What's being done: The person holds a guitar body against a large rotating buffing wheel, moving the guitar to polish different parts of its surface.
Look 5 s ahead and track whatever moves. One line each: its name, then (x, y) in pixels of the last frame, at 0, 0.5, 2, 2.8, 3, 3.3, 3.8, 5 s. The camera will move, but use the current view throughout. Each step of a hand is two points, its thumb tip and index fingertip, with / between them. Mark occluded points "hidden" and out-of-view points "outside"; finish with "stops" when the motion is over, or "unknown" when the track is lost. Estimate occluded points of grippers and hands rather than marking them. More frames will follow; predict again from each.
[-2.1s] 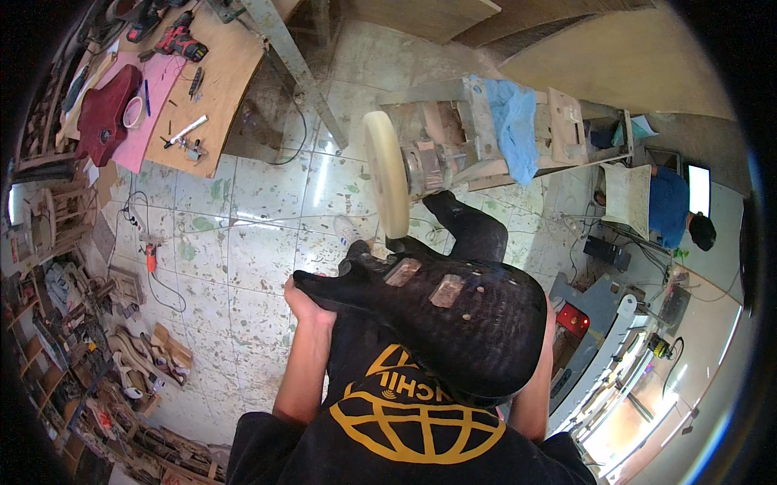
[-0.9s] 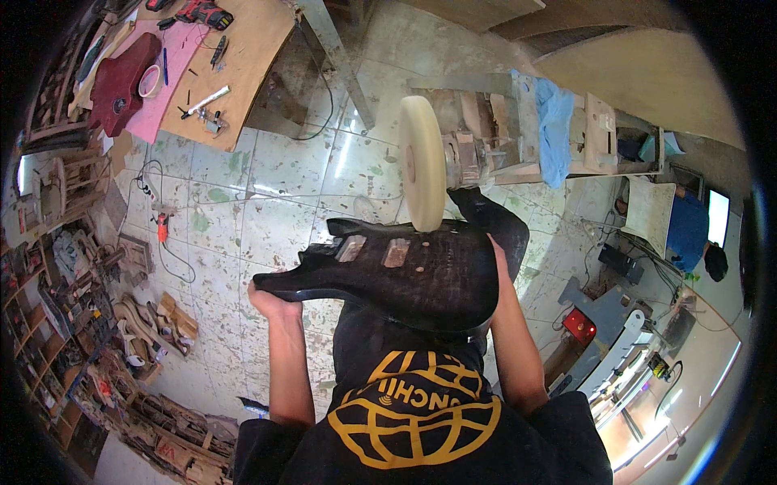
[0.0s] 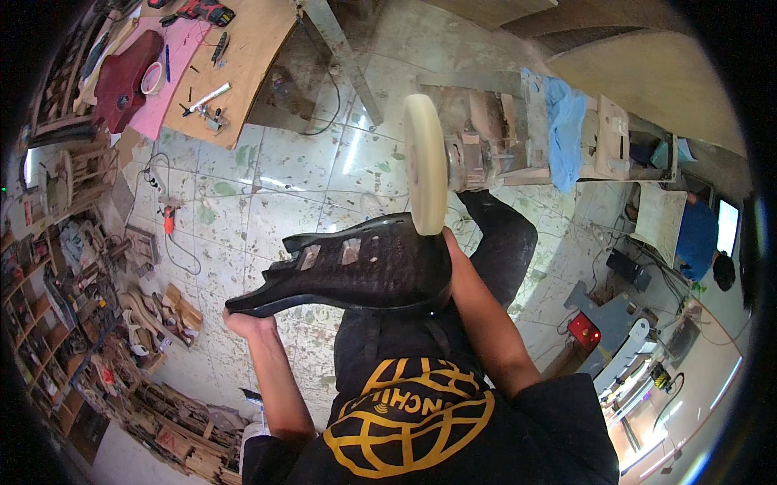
black guitar body: (358, 267) (406, 251) (407, 247) (360, 254) (383, 250) (416, 243) (385, 249) (396, 255)
left hand: (226, 304)/(238, 289) (271, 272)/(285, 258) (281, 266)/(294, 250) (239, 285)/(249, 267) (261, 270)/(271, 252) (294, 253)/(306, 239) (264, 263)/(273, 246) (256, 264)/(272, 251)

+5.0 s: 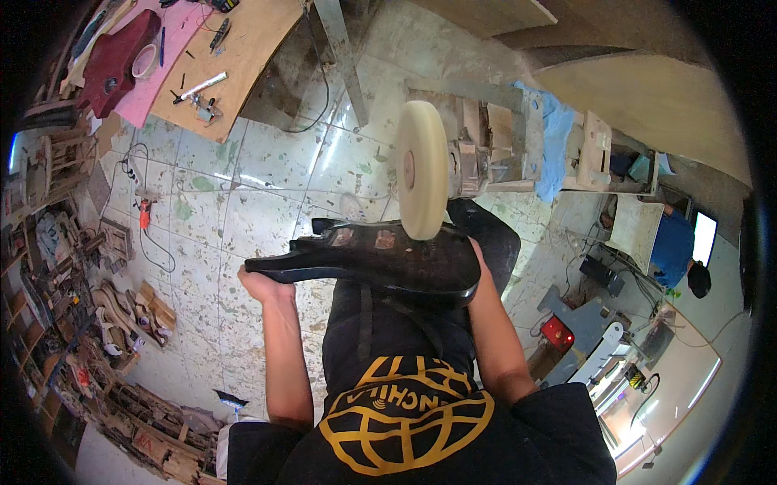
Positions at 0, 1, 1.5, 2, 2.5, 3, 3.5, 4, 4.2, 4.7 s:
black guitar body: (382, 258) (384, 270) (424, 283) (440, 306) (457, 319) (442, 291) (447, 286) (452, 281) (454, 279) (457, 276)
left hand: (241, 266)/(257, 253) (237, 273)/(254, 260) (273, 260)/(291, 253) (285, 265)/(305, 261) (305, 261)/(327, 260) (300, 239)/(318, 234) (315, 234)/(333, 223) (329, 222)/(346, 212) (331, 220)/(350, 210) (335, 218)/(353, 203)
right hand: (451, 235)/(441, 232) (465, 241)/(452, 238) (509, 260)/(495, 255) (526, 293)/(517, 287) (540, 311)/(531, 307) (523, 287)/(512, 281) (532, 286)/(519, 276) (532, 284)/(521, 273) stops

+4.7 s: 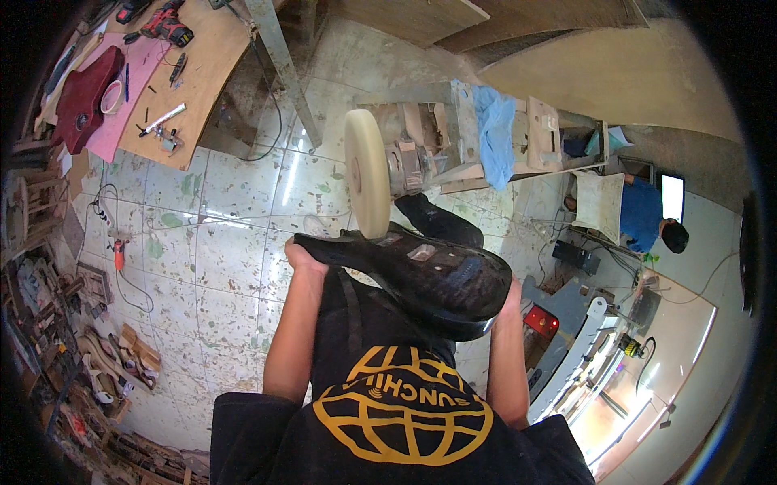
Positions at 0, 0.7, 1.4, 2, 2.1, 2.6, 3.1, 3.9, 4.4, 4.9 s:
black guitar body: (421, 272) (389, 275) (395, 257) (399, 256) (395, 258) (368, 274) (354, 263) (385, 255) (412, 261) (419, 266)
left hand: (297, 232)/(313, 217) (262, 254)/(274, 244) (285, 233)/(296, 218) (288, 230)/(300, 214) (280, 233)/(292, 217) (247, 252)/(256, 244) (236, 255)/(246, 247) (276, 236)/(288, 222) (298, 229)/(311, 213) (306, 226)/(320, 211)
right hand: (502, 267)/(489, 259) (480, 255)/(462, 246) (480, 246)/(463, 235) (484, 249)/(467, 237) (480, 246)/(461, 235) (464, 252)/(441, 243) (441, 241)/(420, 235) (466, 239)/(450, 231) (493, 251)/(479, 243) (498, 260)/(486, 252)

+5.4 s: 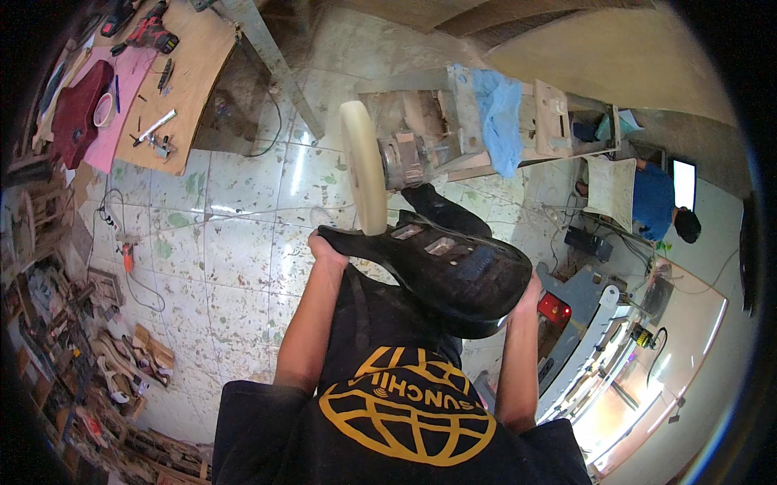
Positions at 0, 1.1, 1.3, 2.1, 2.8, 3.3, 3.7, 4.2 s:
black guitar body: (439, 267) (482, 297) (472, 287) (474, 281) (429, 254) (444, 262) (473, 283) (456, 270)
left hand: (321, 225)/(336, 213) (368, 226)/(383, 220) (362, 223)/(375, 214) (361, 223)/(372, 215) (314, 215)/(332, 210) (331, 222)/(343, 212) (359, 227)/(373, 217) (341, 222)/(356, 210)
right hand: (524, 263)/(513, 255) (561, 308)/(549, 297) (554, 300)/(541, 286) (556, 289)/(543, 278) (506, 249)/(491, 238) (526, 259)/(512, 248) (556, 286)/(543, 278) (543, 272)/(528, 262)

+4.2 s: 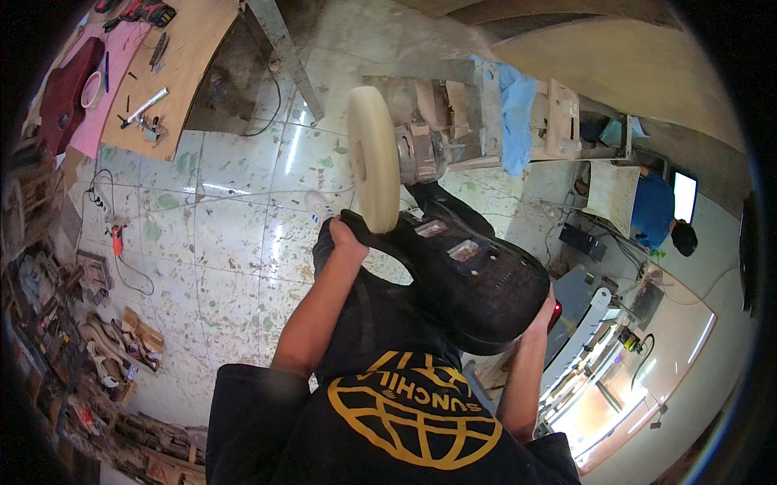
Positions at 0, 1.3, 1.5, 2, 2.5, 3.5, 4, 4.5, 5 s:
black guitar body: (459, 269) (480, 287) (458, 265) (405, 236) (364, 234) (302, 267) (328, 272) (369, 269) (396, 286)
left hand: (342, 211)/(358, 200) (366, 216)/(382, 206) (345, 210)/(360, 200) (290, 218)/(304, 205) (257, 236)/(266, 224) (191, 297)/(198, 285) (202, 296)/(212, 284) (235, 271)/(246, 262) (252, 274)/(264, 268)
right hand: (545, 277)/(531, 267) (559, 298)/(546, 287) (541, 277)/(529, 266) (486, 225)/(473, 217) (438, 211)/(423, 208) (383, 217)/(364, 218) (417, 221)/(394, 220) (463, 227)/(443, 224) (499, 253)/(480, 248)

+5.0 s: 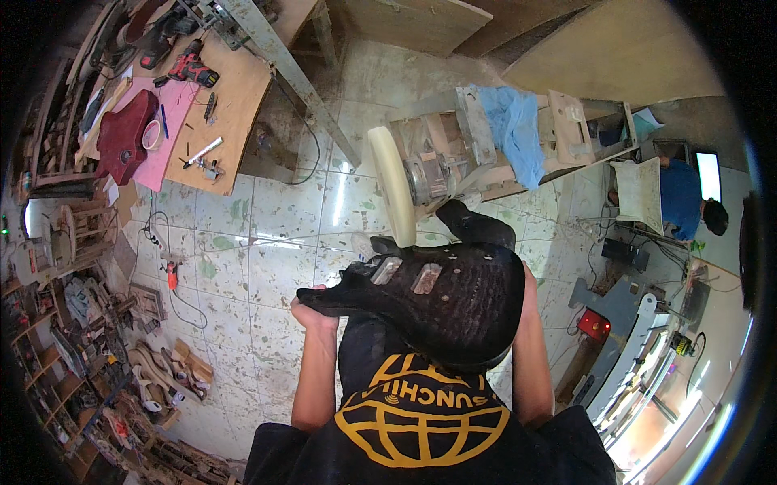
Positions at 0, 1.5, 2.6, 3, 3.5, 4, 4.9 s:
black guitar body: (427, 298) (443, 287) (433, 265) (458, 269) (514, 309) (571, 351) (669, 335)
left hand: (299, 294)/(310, 288) (323, 267)/(334, 262) (327, 251)/(339, 242) (354, 239)/(367, 225) (410, 242)/(426, 234) (503, 227)/(514, 234) (573, 449)/(631, 402)
right hand: (521, 259)/(502, 256) (533, 263)/(514, 258) (517, 248)/(498, 240) (539, 258)/(524, 251) (590, 318)/(577, 306) (621, 424)/(619, 400) (643, 433)/(671, 395)

